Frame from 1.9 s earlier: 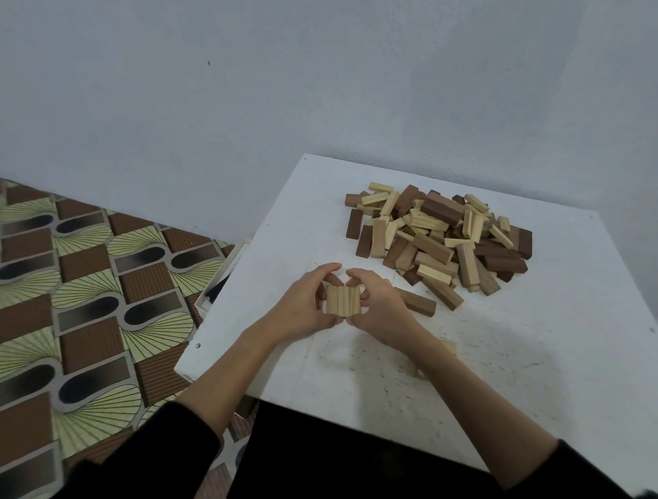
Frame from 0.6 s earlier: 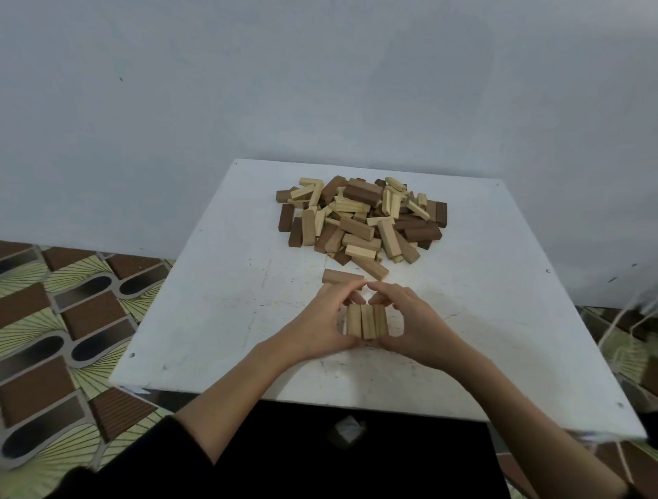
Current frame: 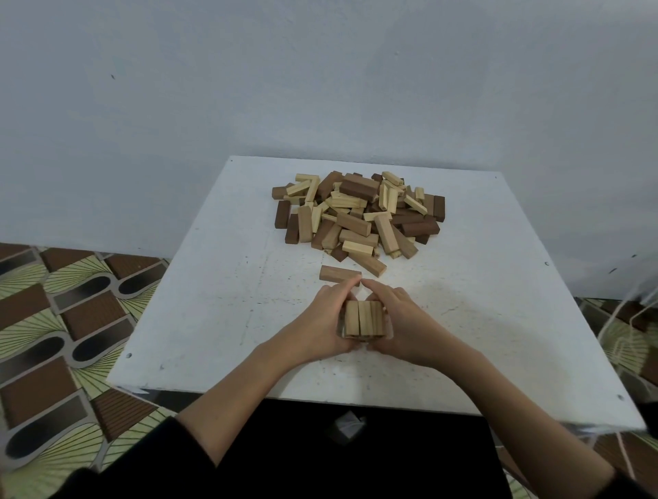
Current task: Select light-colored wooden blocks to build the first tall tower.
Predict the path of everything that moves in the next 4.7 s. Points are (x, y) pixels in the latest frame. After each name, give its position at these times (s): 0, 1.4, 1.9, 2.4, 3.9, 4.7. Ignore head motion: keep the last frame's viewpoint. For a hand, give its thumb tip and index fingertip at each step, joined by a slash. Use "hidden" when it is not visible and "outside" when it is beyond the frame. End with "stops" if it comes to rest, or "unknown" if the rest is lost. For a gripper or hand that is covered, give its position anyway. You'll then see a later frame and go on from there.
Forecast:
left hand: (367, 340)/(363, 271) (363, 334)/(339, 279) (366, 335)/(336, 282) (362, 346)/(353, 266) (359, 342)/(352, 273) (361, 337)/(337, 282)
right hand: (360, 342)/(358, 274) (356, 339)/(384, 284) (360, 341)/(385, 286) (358, 345)/(373, 267) (352, 344)/(382, 271) (361, 342)/(383, 289)

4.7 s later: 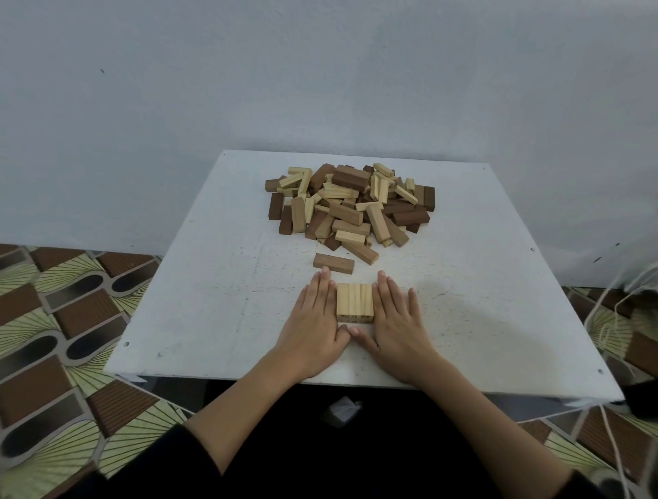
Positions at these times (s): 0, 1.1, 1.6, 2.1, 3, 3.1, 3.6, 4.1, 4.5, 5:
left hand: (354, 321)/(330, 270) (345, 322)/(333, 271) (347, 316)/(332, 270) (345, 313)/(331, 269) (313, 276)/(324, 255) (307, 249)/(313, 239) (309, 196)/(303, 198) (307, 200)/(304, 196) (307, 197)/(304, 190) (287, 194)/(285, 202)
right hand: (354, 324)/(375, 276) (357, 320)/(375, 276) (355, 319)/(377, 273) (360, 317)/(375, 274) (383, 265)/(382, 250) (377, 242)/(371, 234) (337, 243)/(345, 227) (346, 175)/(334, 170) (313, 178)/(297, 176) (302, 171)/(286, 170)

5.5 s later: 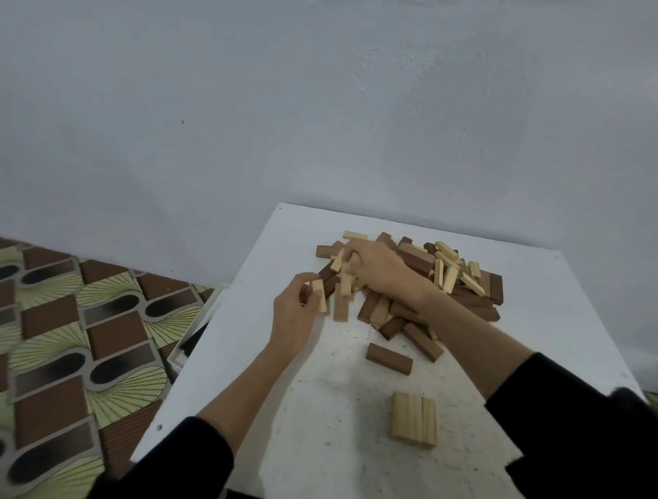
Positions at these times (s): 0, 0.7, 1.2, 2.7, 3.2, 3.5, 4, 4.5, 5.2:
set of three light wooden blocks: (319, 295) (309, 355) (315, 352) (295, 343) (297, 343) (300, 343) (297, 341) stops
left hand: (315, 291)/(321, 279) (319, 372)/(311, 326) (324, 371)/(317, 321) (295, 359)/(289, 311) (295, 359)/(294, 328) (295, 361)/(290, 333) (283, 353)/(287, 333) (292, 361)/(290, 355) (292, 356)/(280, 311)
right hand: (350, 263)/(343, 260) (342, 324)/(334, 308) (332, 335)/(331, 337) (316, 357)/(310, 344) (325, 361)/(319, 354) (322, 363)/(312, 342) (332, 332)/(318, 317) (310, 347)/(310, 331) (314, 354)/(309, 321)

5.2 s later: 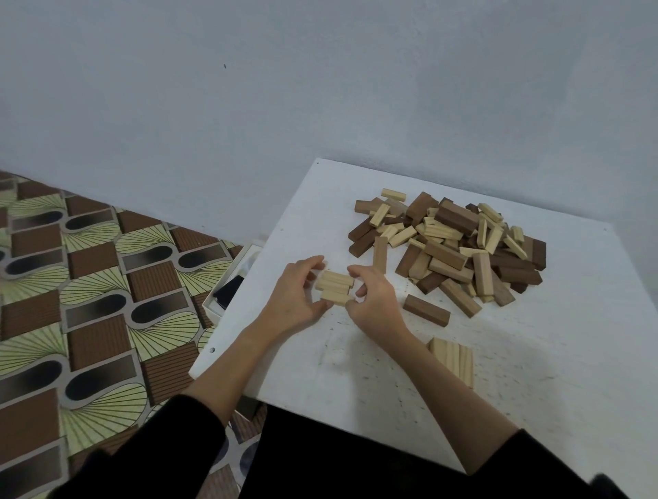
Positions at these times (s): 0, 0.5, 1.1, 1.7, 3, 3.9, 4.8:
set of three light wooden blocks: (335, 287) (336, 287) (336, 286) (335, 287) (409, 310) (455, 357) (455, 358)
left hand: (333, 300)/(322, 256) (330, 304)/(323, 264) (330, 303)/(324, 263) (330, 304)/(324, 266) (400, 331)/(401, 271) (454, 387)/(456, 319) (448, 386)/(456, 320)
right hand: (353, 299)/(350, 269) (353, 298)/(351, 266) (348, 298)/(354, 265) (345, 299)/(351, 268) (414, 331)/(413, 285) (448, 383)/(458, 322) (447, 381)/(448, 339)

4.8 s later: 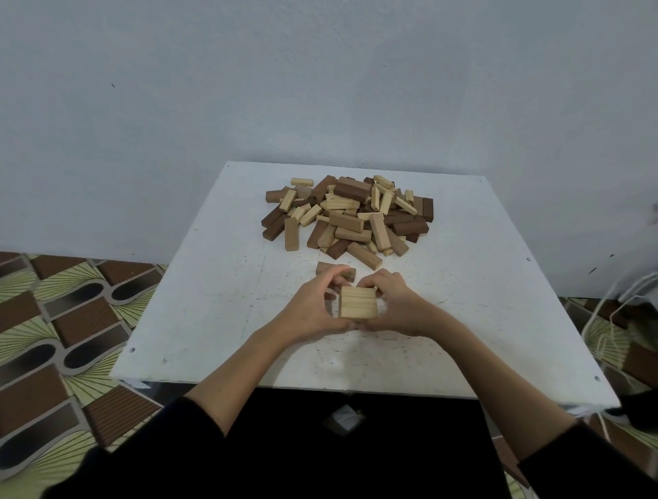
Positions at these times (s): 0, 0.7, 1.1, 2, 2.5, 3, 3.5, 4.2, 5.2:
left hand: (356, 326)/(355, 271) (357, 325)/(334, 263) (361, 323)/(332, 266) (358, 335)/(355, 258) (356, 325)/(357, 253) (354, 325)/(357, 251) (350, 332)/(344, 268) (354, 322)/(332, 271) (351, 325)/(333, 271)
right hand: (356, 324)/(354, 289) (344, 328)/(378, 274) (350, 326)/(376, 275) (359, 330)/(356, 263) (356, 326)/(353, 274) (355, 326)/(350, 267) (350, 332)/(371, 266) (352, 325)/(375, 277) (357, 321)/(375, 276)

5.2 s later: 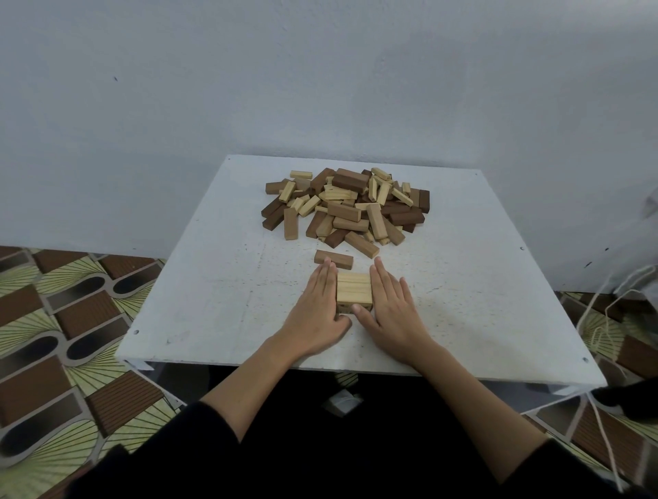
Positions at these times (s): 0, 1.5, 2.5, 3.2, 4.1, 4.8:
set of three light wooden blocks: hidden (303, 202) (298, 188) (269, 258) (268, 275) (261, 276)
left hand: (348, 310)/(331, 258) (299, 204)/(290, 203) (289, 179)/(280, 184) (254, 251)/(264, 254) (261, 285)/(260, 250) (266, 291)/(257, 248)
right hand: (354, 303)/(372, 263) (314, 191)/(306, 191) (312, 192)/(305, 181) (267, 246)/(279, 243) (277, 276)/(281, 253) (260, 286)/(256, 248)

